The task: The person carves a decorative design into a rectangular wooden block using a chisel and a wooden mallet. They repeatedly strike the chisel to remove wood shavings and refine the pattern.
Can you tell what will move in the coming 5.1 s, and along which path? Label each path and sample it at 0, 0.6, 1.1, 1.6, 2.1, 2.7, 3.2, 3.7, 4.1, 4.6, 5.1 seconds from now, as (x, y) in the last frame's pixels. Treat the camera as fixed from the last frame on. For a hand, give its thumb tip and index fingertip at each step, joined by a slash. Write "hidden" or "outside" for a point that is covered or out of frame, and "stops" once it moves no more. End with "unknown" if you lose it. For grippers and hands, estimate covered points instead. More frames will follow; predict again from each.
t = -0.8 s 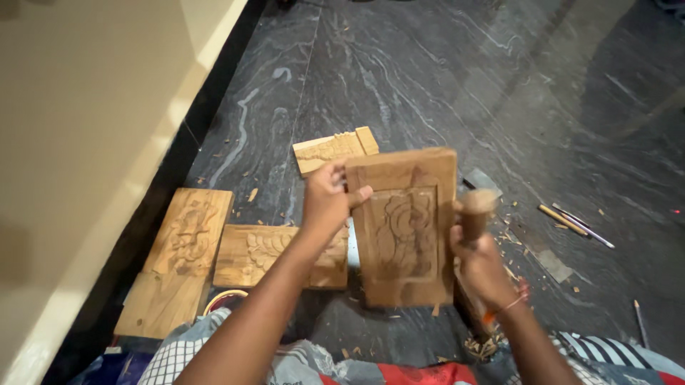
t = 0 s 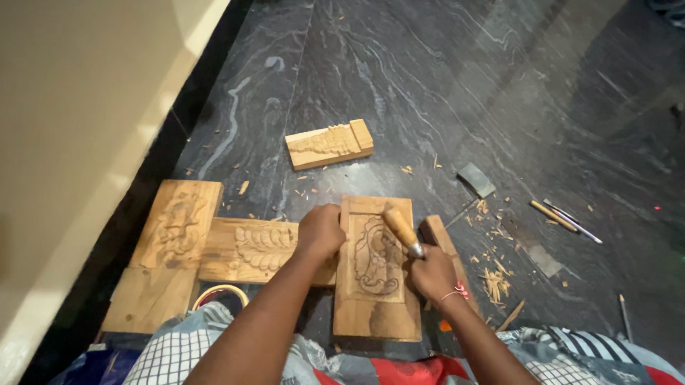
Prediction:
wooden block with drawn scroll design: (377, 268) (383, 272) (383, 269) (383, 269) (383, 269) (383, 269) (383, 269) (383, 269) (396, 277) (381, 281) (377, 296)
wooden-handled chisel: (411, 243) (426, 240) (389, 227) (342, 178) (343, 179) (370, 181) (376, 188) (377, 187) (377, 189) (396, 201) (409, 205)
wooden bar mallet: (446, 257) (446, 257) (446, 257) (459, 269) (452, 269) (450, 271) (446, 272) (427, 253) (442, 253) (430, 260) (507, 233)
left hand: (343, 232)/(343, 222) (361, 264)/(369, 220) (398, 224)/(394, 213) (347, 170)/(336, 159) (350, 180)/(341, 160) (381, 191)/(367, 159) (381, 203)/(378, 176) (382, 205)/(380, 176) (383, 204)/(381, 175) (393, 222)/(400, 194) (406, 222)/(414, 191)
right hand: (414, 262)/(409, 260) (427, 250)/(417, 250) (383, 265)/(381, 257) (446, 291)/(467, 276) (447, 289)/(465, 274) (447, 273)/(447, 277) (449, 268)/(444, 273) (405, 271)/(426, 259) (414, 275)/(438, 251) (415, 271)/(426, 263) (492, 263)/(530, 209)

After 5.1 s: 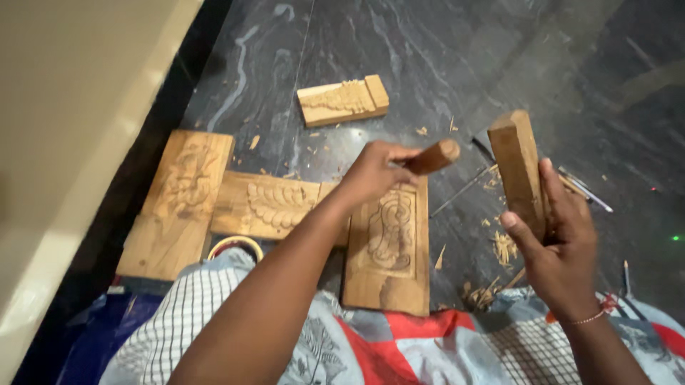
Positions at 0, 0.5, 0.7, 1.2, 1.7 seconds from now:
wooden-handled chisel: (420, 164) (424, 173) (423, 174) (403, 164) (400, 159)
wooden bar mallet: (523, 187) (504, 190) (494, 192) (470, 178) (468, 167)
left hand: (416, 181)/(425, 150) (416, 186)/(431, 161) (414, 186)/(433, 164) (407, 184)/(419, 160) (402, 188)/(405, 163)
right hand: (504, 218)/(548, 164) (494, 217)/(526, 165) (485, 224)/(515, 173) (457, 209)/(484, 157) (454, 197)/(481, 148)

